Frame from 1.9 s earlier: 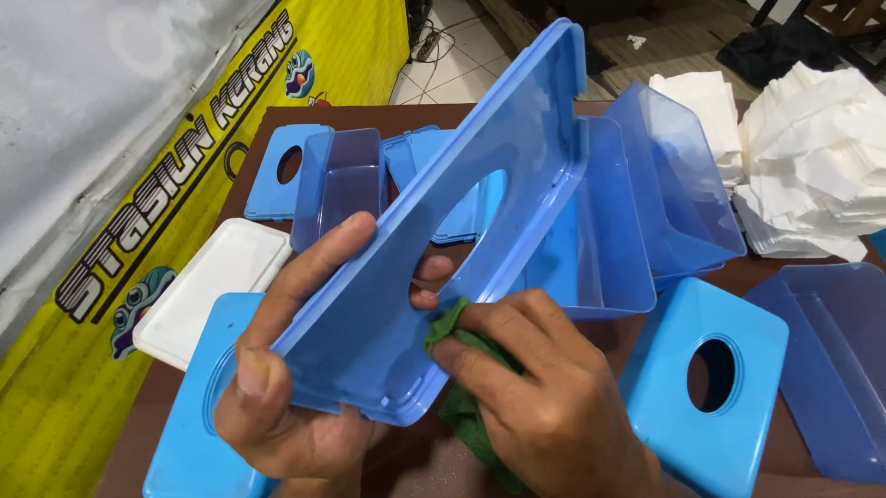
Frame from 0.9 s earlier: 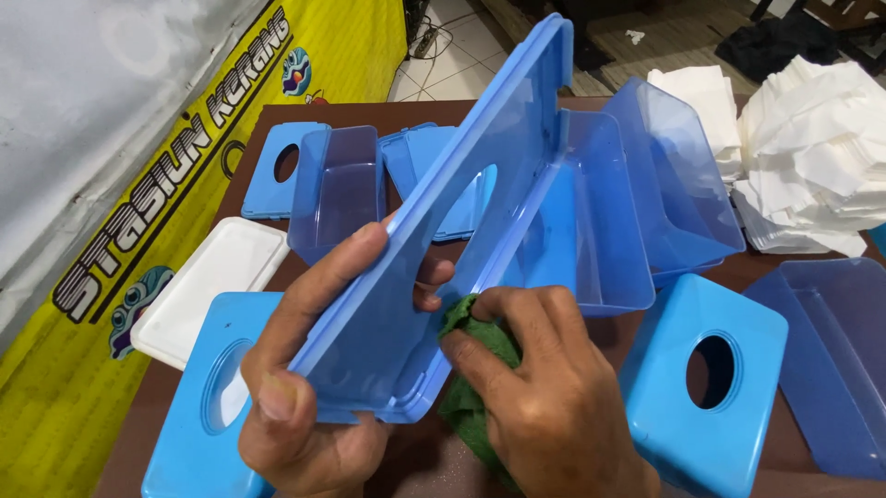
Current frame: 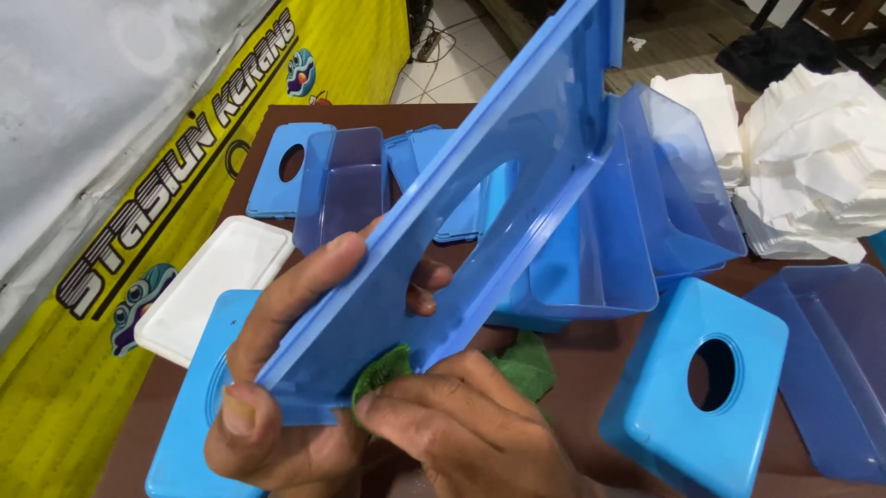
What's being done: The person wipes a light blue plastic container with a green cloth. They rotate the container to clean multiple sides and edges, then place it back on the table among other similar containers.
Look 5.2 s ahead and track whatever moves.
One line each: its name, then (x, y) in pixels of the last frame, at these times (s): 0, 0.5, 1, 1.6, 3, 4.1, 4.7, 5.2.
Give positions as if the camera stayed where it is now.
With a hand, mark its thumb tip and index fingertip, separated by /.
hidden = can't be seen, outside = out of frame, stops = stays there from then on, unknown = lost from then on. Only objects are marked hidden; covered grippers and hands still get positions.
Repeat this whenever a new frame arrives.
light blue tissue box lid with oval hole: (464, 224) (546, 231) (523, 224) (484, 209) (548, 211) (419, 184) (431, 204) (502, 196)
green cloth: (443, 373) (421, 389) (425, 379) (495, 380) (469, 342) (389, 347) (692, 332) (457, 294)
left hand: (242, 389)/(353, 246) (336, 387)/(439, 258) (325, 389)/(435, 263) (270, 363)/(382, 243) (462, 308)/(465, 243) (306, 270)/(244, 209) (279, 291)/(321, 187) (330, 287)/(399, 200)
right hand: (382, 466)/(363, 413) (445, 423)/(406, 415) (445, 391)/(419, 410) (518, 324)/(533, 303) (477, 352)/(475, 317) (479, 479)/(498, 445) (527, 360)/(463, 321) (410, 403)/(389, 327)

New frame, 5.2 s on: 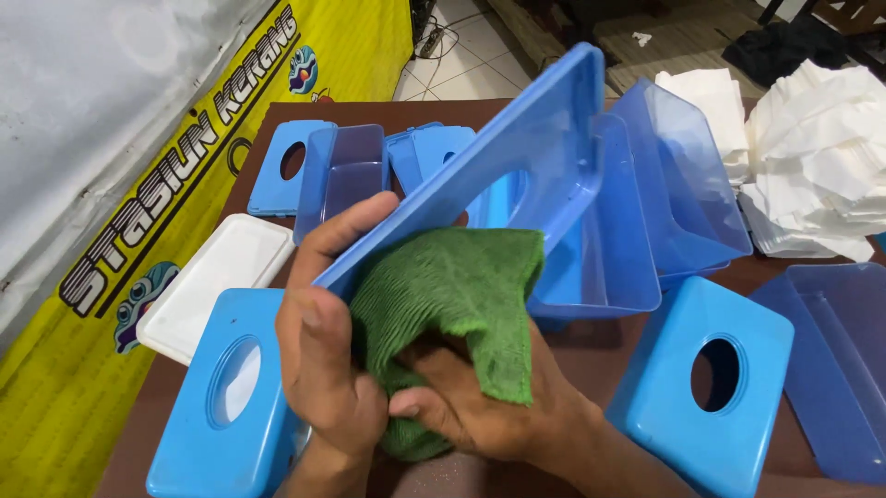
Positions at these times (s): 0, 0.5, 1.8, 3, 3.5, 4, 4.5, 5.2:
light blue tissue box lid with oval hole: (491, 201) (471, 241) (518, 222) (506, 210) (464, 238) (482, 241) (455, 208) (484, 195)
green cloth: (450, 297) (515, 272) (530, 277) (464, 285) (525, 252) (546, 258) (510, 259) (477, 266)
left hand: (312, 296)/(390, 203) (346, 309)/(423, 224) (357, 303)/(456, 231) (310, 264)/(423, 210) (309, 260)/(415, 206) (309, 285)/(420, 217) (261, 273)/(366, 201) (288, 267)/(386, 208)
right hand: (401, 409)/(382, 331) (491, 276)/(519, 197) (474, 309)/(472, 298) (459, 308)/(434, 281) (492, 264)/(488, 224) (536, 225)/(562, 178) (461, 290)/(456, 268) (441, 324)/(416, 297)

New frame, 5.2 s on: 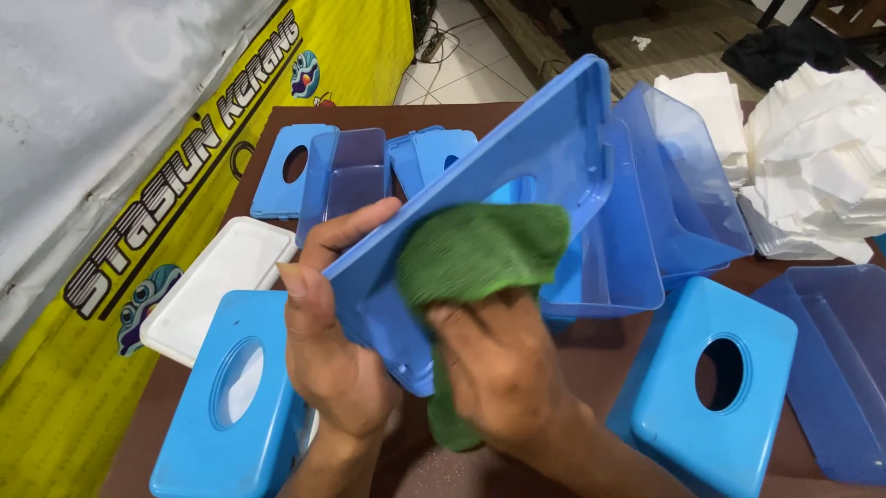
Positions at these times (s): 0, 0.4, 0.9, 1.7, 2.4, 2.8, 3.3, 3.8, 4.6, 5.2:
light blue tissue box lid with oval hole: (485, 201) (480, 235) (449, 212) (452, 229) (429, 204) (438, 212) (455, 218) (439, 213) (505, 252) (488, 261)
green cloth: (478, 270) (529, 282) (477, 273) (518, 296) (428, 337) (457, 295) (451, 310) (455, 305) (529, 310) (510, 282)
left hand: (293, 272)/(388, 213) (311, 291)/(405, 224) (281, 291)/(357, 211) (274, 319)/(361, 231) (233, 296)/(320, 210) (252, 290)/(333, 212) (283, 292)/(361, 215) (247, 299)/(339, 210) (377, 306)/(452, 241) (378, 269)/(451, 221)
right hand: (443, 328)/(417, 301) (542, 216)/(545, 192) (449, 330)/(436, 301) (549, 234)/(544, 199) (412, 360)/(391, 373) (442, 335)/(404, 334) (468, 368)/(414, 350) (467, 346)/(417, 307) (549, 237)/(550, 197) (508, 277)/(481, 252)

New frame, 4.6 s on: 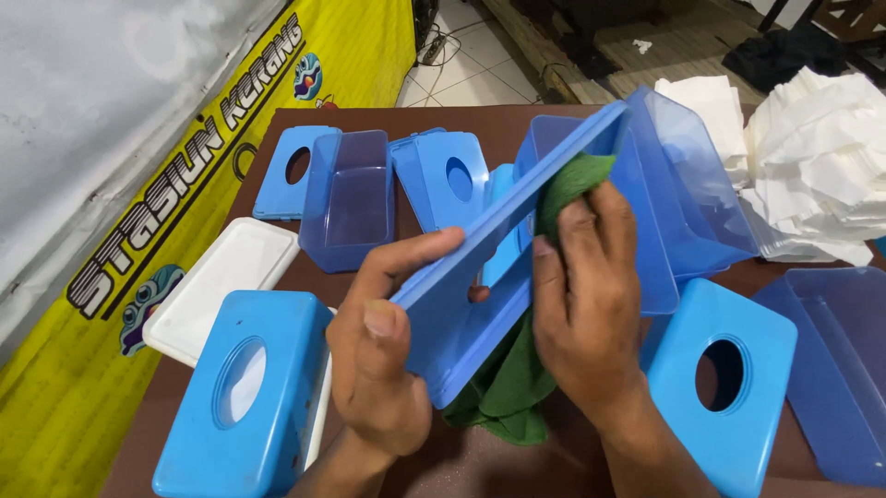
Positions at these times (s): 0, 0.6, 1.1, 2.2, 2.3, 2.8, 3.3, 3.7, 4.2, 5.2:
light blue tissue box lid with oval hole: (505, 253) (488, 261) (499, 254) (485, 249) (479, 242) (474, 241) (471, 228) (475, 199) (455, 221) (388, 204)
green cloth: (529, 311) (510, 283) (502, 248) (525, 261) (497, 246) (517, 260) (510, 272) (443, 272) (502, 278) (499, 303)
left hand: (380, 305)/(453, 242) (381, 269)/(452, 222) (376, 271)/(464, 222) (349, 254)/(431, 214) (341, 255)/(426, 207) (326, 256)/(413, 212) (321, 273)/(393, 214) (302, 262)/(383, 208) (284, 268)/(368, 207) (159, 251)/(271, 184)
right hand: (549, 239)/(550, 199) (508, 277)/(482, 253) (510, 269)/(486, 251) (529, 242)/(500, 197) (517, 254)/(488, 207) (484, 256)/(490, 199) (480, 262)/(506, 191) (431, 334)/(429, 268) (479, 258)/(497, 194) (515, 230)/(497, 213)

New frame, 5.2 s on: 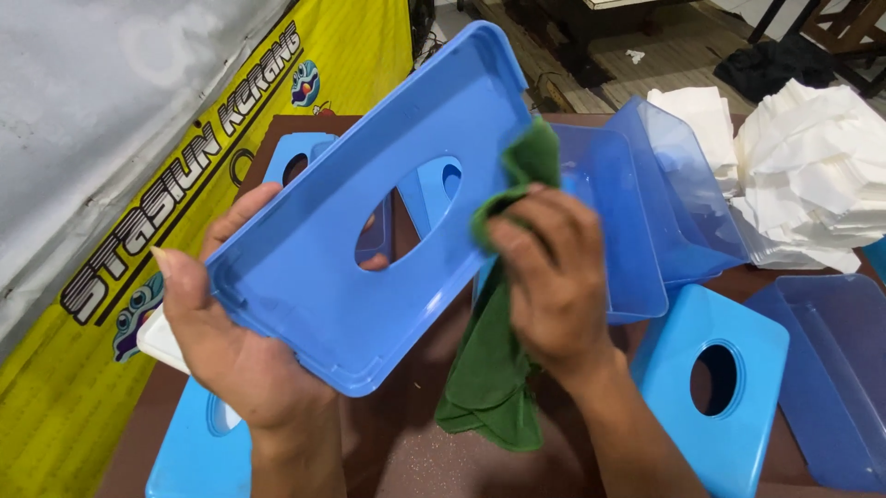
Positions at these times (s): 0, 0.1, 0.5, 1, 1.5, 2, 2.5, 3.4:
light blue tissue box lid with oval hole: (388, 214) (394, 219) (405, 204) (456, 193) (534, 205) (488, 231) (513, 238) (508, 245)
green cloth: (496, 311) (505, 312) (479, 340) (479, 348) (520, 334) (502, 258) (549, 281) (547, 280)
left hand: (163, 260)/(273, 194) (168, 256)/(279, 194) (205, 237)/(293, 181) (332, 217)/(300, 177) (494, 347)/(507, 253) (359, 316)/(483, 250) (368, 305)/(493, 297) (433, 313)/(397, 362)
right hand: (511, 239)/(494, 223) (548, 215)/(532, 204) (472, 291)/(438, 281) (469, 303)/(446, 301) (533, 297)/(507, 294) (475, 331)/(472, 249) (594, 214)/(640, 150) (595, 215)/(631, 153)

